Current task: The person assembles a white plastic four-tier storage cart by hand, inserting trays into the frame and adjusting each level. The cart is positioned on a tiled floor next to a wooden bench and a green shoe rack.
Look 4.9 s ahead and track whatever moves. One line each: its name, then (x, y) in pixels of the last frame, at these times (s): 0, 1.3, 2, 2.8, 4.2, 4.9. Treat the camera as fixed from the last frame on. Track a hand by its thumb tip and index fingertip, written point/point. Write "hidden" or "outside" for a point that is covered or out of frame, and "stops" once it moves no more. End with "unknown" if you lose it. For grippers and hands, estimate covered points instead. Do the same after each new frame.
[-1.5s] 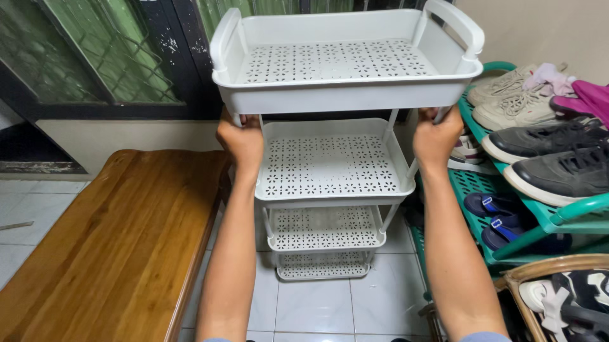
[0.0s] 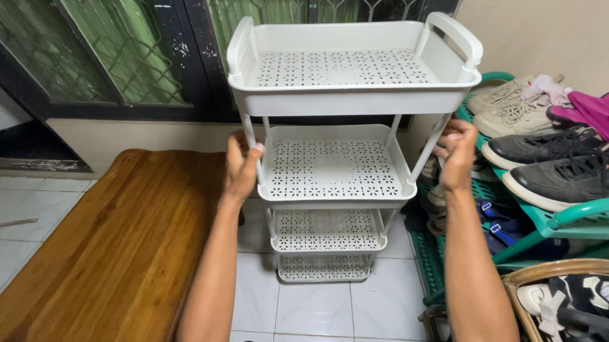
white plastic four-tier storage cart: (336, 161) (327, 151) (328, 165) (331, 163) (333, 166) (333, 171)
left hand: (261, 145)/(253, 130) (245, 82)/(233, 62) (269, 139)/(248, 118) (269, 195)/(263, 181) (268, 203)/(267, 192) (266, 203)/(267, 191)
right hand: (454, 131)/(451, 121) (463, 75)/(450, 70) (435, 122)/(428, 116) (404, 188)/(401, 178) (411, 204)/(404, 193) (408, 201)/(399, 199)

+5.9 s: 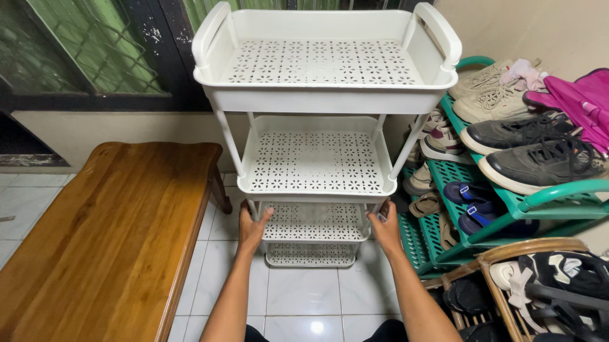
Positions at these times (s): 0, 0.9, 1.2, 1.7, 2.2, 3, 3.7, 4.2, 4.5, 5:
left hand: (270, 207)/(249, 195) (262, 215)/(260, 213) (263, 216)/(261, 218) (263, 215)/(261, 215) (254, 224)/(251, 213) (264, 236)/(263, 231) (262, 233)/(257, 218) (271, 225)/(254, 213) (273, 189)/(243, 181) (267, 164)/(236, 155)
right hand: (367, 211)/(379, 196) (357, 220)/(364, 202) (358, 221)/(365, 207) (359, 220)/(363, 213) (370, 233)/(373, 223) (362, 233)/(364, 233) (369, 225)/(373, 217) (399, 199)/(388, 192) (396, 198)/(390, 187) (379, 215)/(378, 203)

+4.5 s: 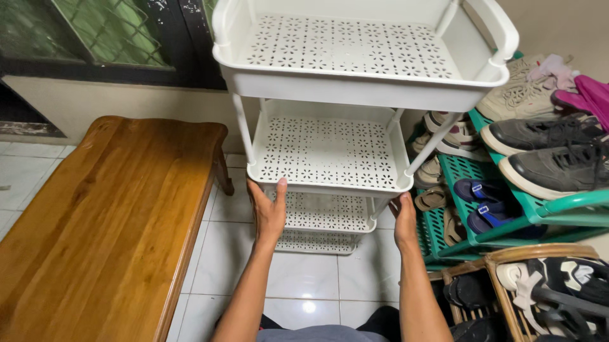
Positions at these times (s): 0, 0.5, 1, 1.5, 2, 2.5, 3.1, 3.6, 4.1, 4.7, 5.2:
white plastic four-tier storage cart: (330, 143) (334, 141) (343, 145) (349, 146) (346, 147) (344, 150) (351, 148) (345, 150) (346, 148) (350, 148) (344, 147)
left hand: (283, 183)/(251, 170) (277, 154)/(245, 141) (280, 116)/(279, 117) (337, 205)/(317, 181) (324, 191)/(319, 188) (309, 183)/(305, 174) (326, 121)/(309, 145) (325, 134)/(306, 151) (323, 131)/(307, 149) (327, 126)/(313, 145) (297, 203)/(278, 191)
right hand: (407, 198)/(400, 186) (390, 215)/(388, 202) (325, 240)/(342, 218) (421, 190)/(428, 178) (389, 191)/(392, 180) (374, 201)/(385, 189) (398, 123)/(407, 147) (393, 132)/(404, 152) (396, 130)/(404, 149) (394, 128)/(405, 145) (404, 209)/(419, 201)

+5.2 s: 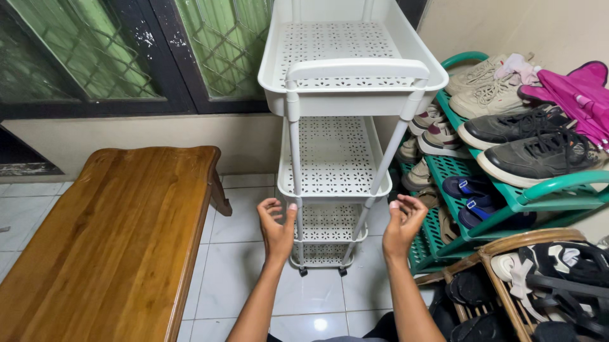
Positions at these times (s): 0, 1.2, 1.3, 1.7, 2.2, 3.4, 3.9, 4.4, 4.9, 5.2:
white plastic four-tier storage cart: (333, 150) (331, 154) (332, 153) (331, 148) (334, 142) (329, 136) (332, 153) (333, 152) (333, 154) (334, 157)
left hand: (294, 207)/(275, 199) (287, 191)/(299, 195) (289, 189)/(301, 197) (281, 155)/(244, 132) (309, 112)/(277, 62) (304, 106)/(273, 65) (298, 194)/(262, 169) (313, 247)/(296, 225) (312, 236)/(290, 215) (312, 236)/(291, 216)
right hand: (395, 202)/(408, 194) (382, 189)/(368, 193) (381, 187)/(364, 192) (399, 159)/(446, 134) (378, 101)/(428, 65) (383, 89)/(424, 70) (393, 181)/(435, 156) (346, 245)/(359, 229) (342, 238)/(361, 220) (342, 238)/(360, 220)

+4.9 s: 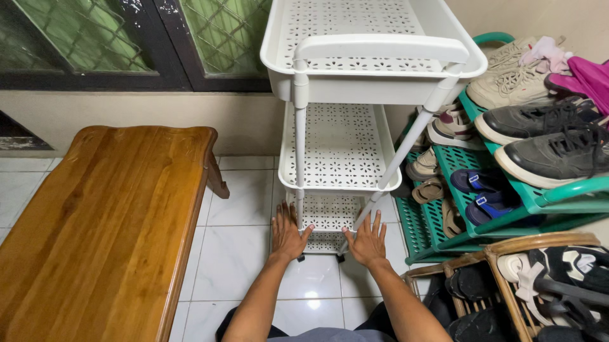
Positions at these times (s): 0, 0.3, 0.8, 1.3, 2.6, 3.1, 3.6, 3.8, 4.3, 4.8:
left hand: (313, 226)/(290, 204) (312, 226)/(291, 204) (312, 227)/(292, 206) (306, 243)/(295, 234) (301, 235)/(296, 236) (285, 224)/(299, 232) (298, 224)/(302, 231) (299, 224)/(301, 232) (298, 225)/(300, 233) (277, 225)/(269, 222)
right hand: (343, 229)/(363, 212) (343, 230)/(362, 212) (344, 231)/(363, 214) (345, 250)/(356, 243) (342, 235)/(346, 236) (354, 229)/(340, 236) (342, 232)/(341, 234) (341, 232)/(344, 233) (343, 228)/(345, 234) (379, 223)/(377, 231)

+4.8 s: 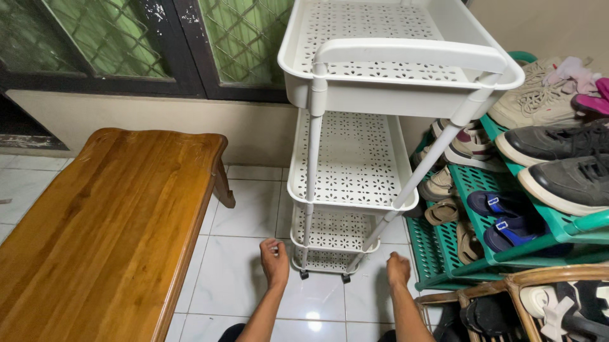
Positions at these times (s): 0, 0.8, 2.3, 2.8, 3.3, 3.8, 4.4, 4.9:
white plastic four-tier storage cart: (352, 155) (356, 152) (356, 148) (355, 154) (347, 145) stops
left hand: (284, 240)/(276, 237) (322, 217)/(317, 230) (386, 235)/(382, 204) (375, 236)/(371, 210) (335, 223)/(314, 196) (330, 217)/(306, 188) (332, 204)/(310, 184) (282, 189)/(274, 164)
right hand: (393, 245)/(391, 254) (373, 214)/(371, 218) (420, 160)/(401, 155) (430, 169)/(403, 164) (369, 194)/(365, 190) (372, 195)/(378, 176) (385, 178)/(401, 156) (368, 198)/(388, 179)

